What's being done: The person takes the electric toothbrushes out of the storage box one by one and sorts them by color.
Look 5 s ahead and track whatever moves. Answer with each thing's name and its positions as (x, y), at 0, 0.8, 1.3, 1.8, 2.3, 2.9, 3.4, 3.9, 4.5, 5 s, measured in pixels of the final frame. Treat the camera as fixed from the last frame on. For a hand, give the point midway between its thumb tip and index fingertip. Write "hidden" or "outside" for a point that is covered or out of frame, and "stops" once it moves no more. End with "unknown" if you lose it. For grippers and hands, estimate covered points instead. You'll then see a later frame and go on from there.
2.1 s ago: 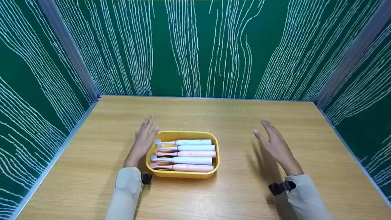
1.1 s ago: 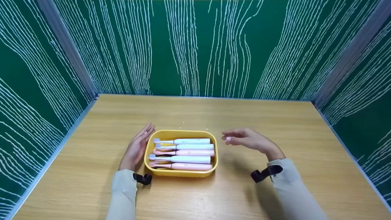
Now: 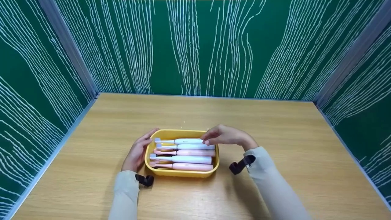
right hand: (211, 141) (202, 145) (200, 148) (194, 149) (186, 151) (183, 155) (186, 159) (185, 160) (185, 160) (188, 161)

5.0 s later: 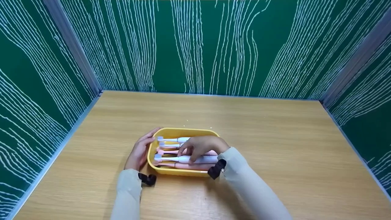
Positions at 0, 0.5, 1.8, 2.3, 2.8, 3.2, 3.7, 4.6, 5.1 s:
white electric toothbrush: (186, 159) (187, 160) (187, 161) (188, 154) (189, 148) (190, 142) (194, 136) (208, 116) (218, 111)
right hand: (191, 160) (194, 160) (196, 161) (197, 155) (199, 148) (199, 143) (201, 137) (216, 118) (225, 113)

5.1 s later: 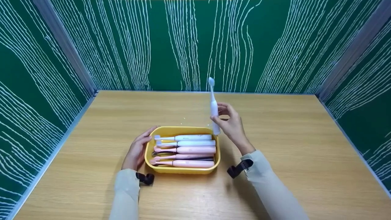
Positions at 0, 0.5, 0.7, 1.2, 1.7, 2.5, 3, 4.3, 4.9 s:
white electric toothbrush: (214, 108) (222, 106) (224, 106) (226, 108) (223, 109) (221, 111) stops
right hand: (222, 109) (229, 108) (231, 108) (233, 108) (230, 109) (228, 113) stops

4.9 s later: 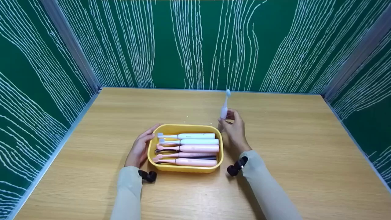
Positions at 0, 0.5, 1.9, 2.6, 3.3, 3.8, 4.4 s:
right hand: (230, 114) (232, 113) (239, 109) (231, 109) (217, 111) (208, 115) (201, 122)

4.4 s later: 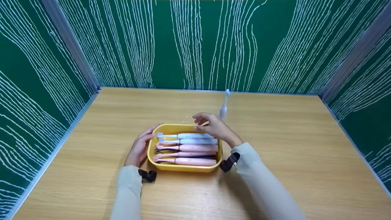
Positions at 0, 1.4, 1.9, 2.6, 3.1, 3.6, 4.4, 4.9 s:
right hand: (201, 122) (198, 132) (199, 134) (199, 135) stops

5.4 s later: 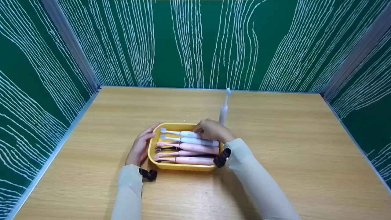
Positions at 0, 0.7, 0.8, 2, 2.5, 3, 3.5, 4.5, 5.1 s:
white electric toothbrush: (189, 134) (189, 133) (189, 133) (187, 131) (188, 129) (188, 126) (190, 121) (198, 112) (207, 108)
right hand: (203, 134) (203, 135) (203, 135) (203, 133) (203, 131) (204, 128) (204, 125) (211, 118) (218, 115)

